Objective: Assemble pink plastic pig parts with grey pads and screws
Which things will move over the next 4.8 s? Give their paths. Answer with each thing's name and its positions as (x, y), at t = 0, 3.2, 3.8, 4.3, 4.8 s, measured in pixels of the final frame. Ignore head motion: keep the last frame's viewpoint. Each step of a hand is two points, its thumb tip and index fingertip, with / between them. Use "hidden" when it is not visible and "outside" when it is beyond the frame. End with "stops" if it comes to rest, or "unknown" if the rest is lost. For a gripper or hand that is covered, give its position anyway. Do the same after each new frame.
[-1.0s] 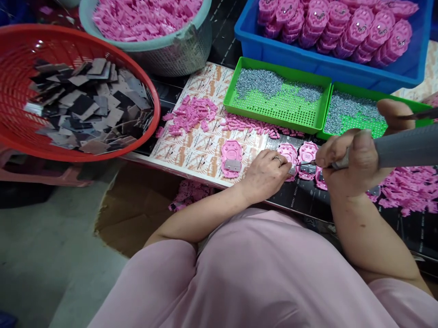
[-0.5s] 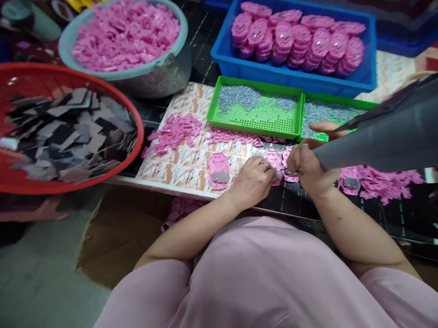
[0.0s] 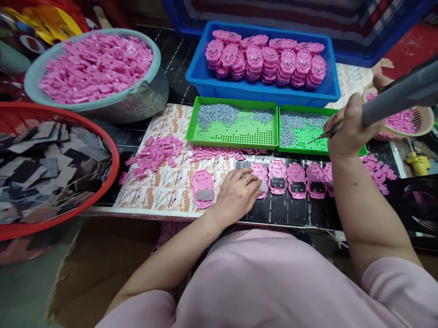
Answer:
grey electric screwdriver: (387, 102) (337, 166) (295, 197) (291, 200) (387, 98)
left hand: (262, 189)/(262, 183) (265, 197)/(263, 180) (269, 202)/(263, 183) (267, 200)/(264, 183) (265, 201)/(262, 183)
right hand: (362, 90)/(381, 78) (353, 130)/(331, 163) (273, 186)/(281, 203) (256, 200)/(260, 195) (362, 83)/(371, 81)

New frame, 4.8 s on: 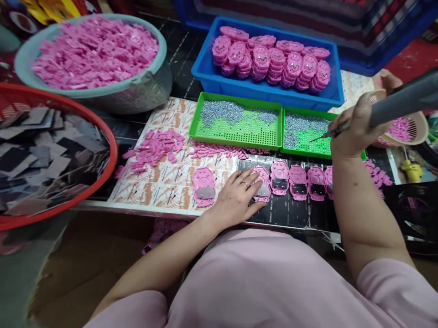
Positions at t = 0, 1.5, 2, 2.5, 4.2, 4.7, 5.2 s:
grey electric screwdriver: (390, 108) hidden (294, 179) hidden (322, 182) hidden hidden
pink pig part with grey pad: (204, 187) (204, 187) (204, 187) (204, 187) (206, 186) (205, 187) (243, 178)
left hand: (266, 202)/(263, 183) (265, 203)/(268, 189) (266, 202)/(268, 189) (267, 202)/(268, 189) (210, 199)/(211, 189) (208, 199)/(209, 190) (244, 189)/(247, 182)

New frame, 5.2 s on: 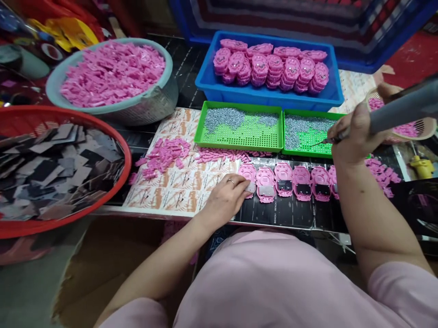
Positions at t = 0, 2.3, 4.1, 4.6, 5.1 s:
grey electric screwdriver: hidden (396, 121) (289, 169) (282, 171) hidden

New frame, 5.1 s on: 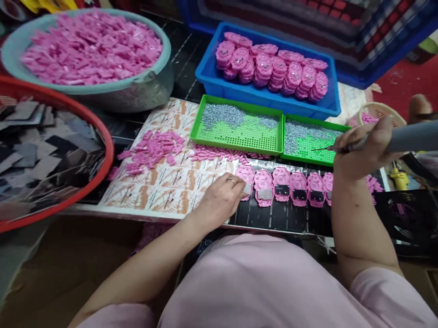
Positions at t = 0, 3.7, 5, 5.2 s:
grey electric screwdriver: hidden (382, 162) (351, 175) (337, 188)
pink pig part with grey pad: (244, 180) (245, 182) (250, 187) (249, 187)
left hand: (244, 191)/(245, 188) (245, 194)/(247, 188) (273, 184)/(274, 180) (265, 189)/(261, 188)

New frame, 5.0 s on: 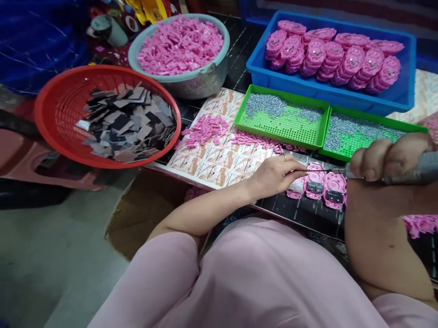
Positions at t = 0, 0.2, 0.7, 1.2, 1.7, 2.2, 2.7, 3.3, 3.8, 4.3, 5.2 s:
grey electric screwdriver: (417, 170) (395, 179) (358, 188) (342, 191) (321, 175) (326, 182) (333, 191) (314, 163) (303, 158) (427, 172) outside
pink pig part with grey pad: (282, 173) (281, 173) (278, 174) (278, 173) (280, 172) (281, 172) (277, 172) (280, 172) (281, 172) (275, 172) (272, 162)
pink pig part with dark grey pad: hidden hidden hidden (356, 203) (356, 203) (356, 203) (356, 203) (356, 203) (356, 203) (368, 202) (384, 201)
left hand: (307, 174)/(308, 171) (296, 178)/(291, 177) (287, 186)/(283, 184) (272, 182)/(277, 181) (277, 188)/(275, 186) (279, 187)/(274, 185) (285, 190)/(277, 187) (275, 190)/(279, 180) (279, 190)/(284, 179) (274, 187)/(280, 178) (353, 217)/(374, 208)
right hand: outside/(401, 178) outside/(378, 188) (387, 181)/(343, 199) (317, 177)/(309, 196) (291, 165)/(294, 174) unknown

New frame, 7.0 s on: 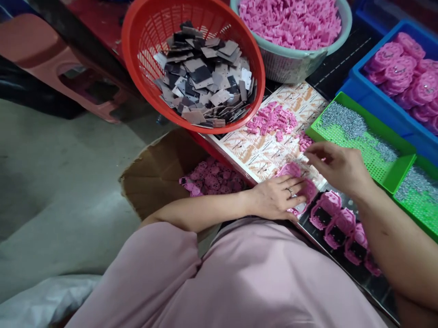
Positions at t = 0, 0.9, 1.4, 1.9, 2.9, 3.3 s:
left hand: (301, 223)/(305, 198) (301, 222)/(306, 198) (300, 221)/(310, 200) (298, 221)/(306, 198) (299, 223)/(308, 199) (306, 228)/(314, 202)
right hand: (305, 155)/(303, 150) (289, 162)/(298, 160) (302, 140)/(298, 144) (304, 146)/(299, 146) (305, 168)/(309, 165) (320, 161)/(319, 155)

